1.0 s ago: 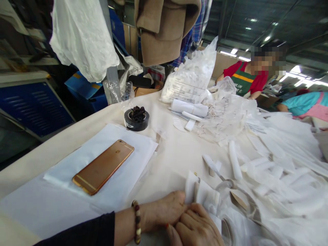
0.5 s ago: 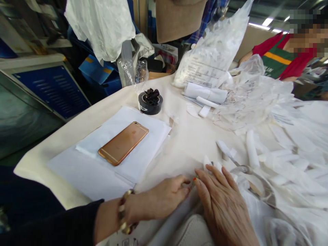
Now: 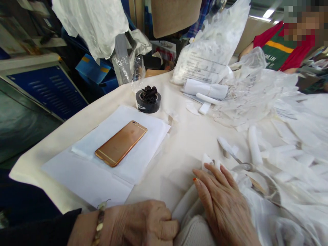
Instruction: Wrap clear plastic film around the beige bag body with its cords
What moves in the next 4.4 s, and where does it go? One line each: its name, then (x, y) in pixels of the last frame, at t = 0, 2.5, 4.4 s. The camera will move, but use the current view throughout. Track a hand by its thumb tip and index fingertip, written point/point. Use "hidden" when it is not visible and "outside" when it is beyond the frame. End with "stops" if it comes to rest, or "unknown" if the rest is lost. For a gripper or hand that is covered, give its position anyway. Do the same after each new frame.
beige bag with wrapped cords: (197, 224) hidden (221, 218)

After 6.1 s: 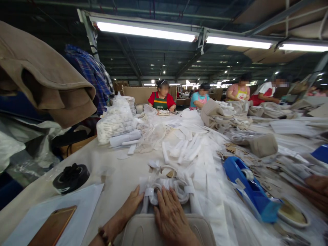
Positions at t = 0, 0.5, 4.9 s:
beige bag with wrapped cords: (164, 227) (154, 232) (181, 128)
left hand: (148, 190)/(149, 188) (148, 221)/(143, 192) unknown
right hand: (156, 208)/(157, 192) (174, 213)/(169, 196) (226, 111)/(226, 113)

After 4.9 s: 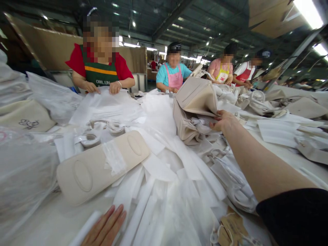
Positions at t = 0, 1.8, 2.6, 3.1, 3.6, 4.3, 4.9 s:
beige bag with wrapped cords: (196, 101) (202, 106) hidden hidden hidden hidden hidden
right hand: (217, 112)/(215, 115) (229, 117)/(231, 110) unknown

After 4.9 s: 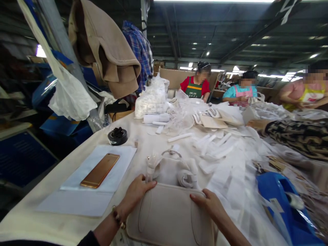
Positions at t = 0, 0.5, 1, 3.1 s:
beige bag with wrapped cords: (169, 208) (168, 209) (175, 207) (181, 188)
left hand: (153, 182)/(147, 181) (161, 169)/(158, 169) (159, 171)/(153, 159) (172, 155)/(173, 162)
right hand: (192, 194)/(199, 200) (193, 194)/(199, 201) (191, 185)/(197, 176) outside

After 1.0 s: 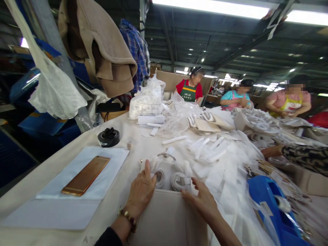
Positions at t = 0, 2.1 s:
beige bag with wrapped cords: (168, 213) (174, 192)
left hand: (153, 175)/(147, 162) (166, 158)/(167, 165)
right hand: (185, 189)/(191, 179) outside

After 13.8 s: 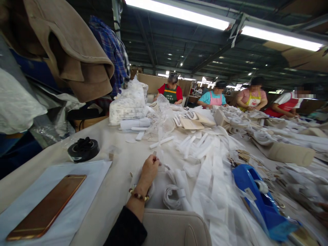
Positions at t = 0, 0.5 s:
small clear plastic film piece: (159, 154) (159, 143)

